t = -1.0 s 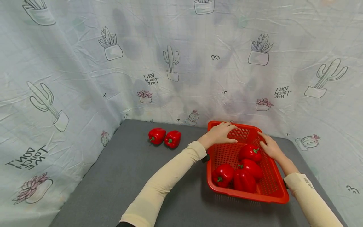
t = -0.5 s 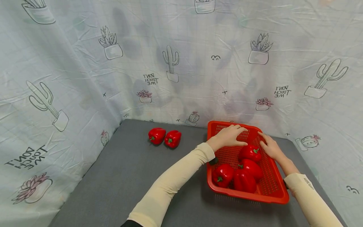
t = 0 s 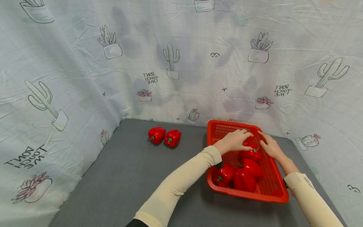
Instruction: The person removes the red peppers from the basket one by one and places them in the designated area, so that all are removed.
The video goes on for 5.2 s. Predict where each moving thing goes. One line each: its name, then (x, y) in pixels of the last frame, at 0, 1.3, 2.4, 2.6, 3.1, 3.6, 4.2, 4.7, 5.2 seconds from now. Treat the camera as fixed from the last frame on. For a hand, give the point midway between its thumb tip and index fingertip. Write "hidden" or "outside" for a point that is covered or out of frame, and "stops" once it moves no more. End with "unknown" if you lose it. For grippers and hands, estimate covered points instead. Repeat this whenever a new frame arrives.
red bell pepper: (250, 153) (250, 153) (254, 153) (254, 153) (255, 151) (255, 149) (256, 145) (251, 141) (243, 137)
left hand: (253, 144) (259, 153) (254, 153) (254, 153) (255, 150) (254, 148) (255, 144) (250, 140) (242, 137)

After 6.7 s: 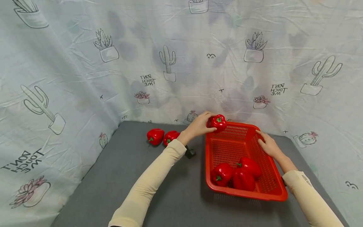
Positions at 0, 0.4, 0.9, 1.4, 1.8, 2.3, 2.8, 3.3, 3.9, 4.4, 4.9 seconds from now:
red bell pepper: (217, 123) (213, 125) (205, 125) (199, 131) (195, 136) (194, 140) (192, 143) (190, 142) stops
left hand: (216, 123) (210, 124) (202, 125) (195, 130) (192, 135) (191, 139) (189, 141) (187, 142) unknown

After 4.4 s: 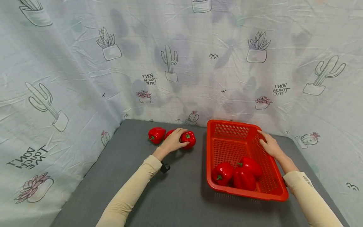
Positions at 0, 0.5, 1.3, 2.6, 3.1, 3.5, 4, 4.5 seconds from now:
left hand: (187, 137) (192, 135) (210, 142) (231, 165) (232, 168) (231, 172) stops

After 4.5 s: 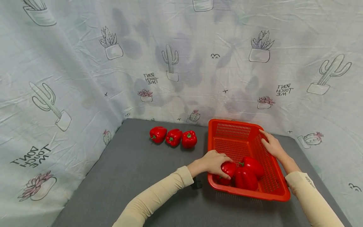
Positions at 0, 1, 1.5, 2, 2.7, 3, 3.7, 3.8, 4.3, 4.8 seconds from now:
red bell pepper: (226, 171) (228, 158) (226, 154) (220, 150) (210, 145) (204, 144) (192, 147) (190, 147) (180, 150) (171, 150)
left hand: (231, 171) (231, 160) (229, 155) (223, 151) (212, 146) (206, 144) (193, 146) (191, 147) (180, 148) (171, 149)

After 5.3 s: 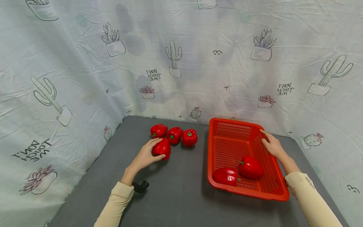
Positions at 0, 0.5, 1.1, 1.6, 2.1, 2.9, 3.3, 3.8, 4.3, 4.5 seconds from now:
red bell pepper: (162, 149) (154, 150) stops
left hand: (161, 148) (153, 147) (150, 145) (150, 144) (150, 143) (147, 139) (152, 134) (161, 133) (174, 138) (177, 139)

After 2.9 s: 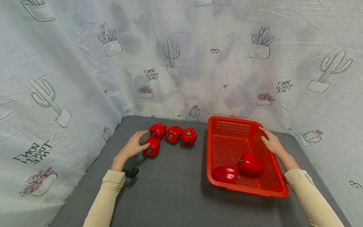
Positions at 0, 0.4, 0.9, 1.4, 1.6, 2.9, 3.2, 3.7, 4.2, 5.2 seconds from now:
left hand: (146, 138) (150, 134) (160, 133) (173, 137) (176, 138) (200, 142) (208, 143) (222, 153) (232, 166) (232, 177)

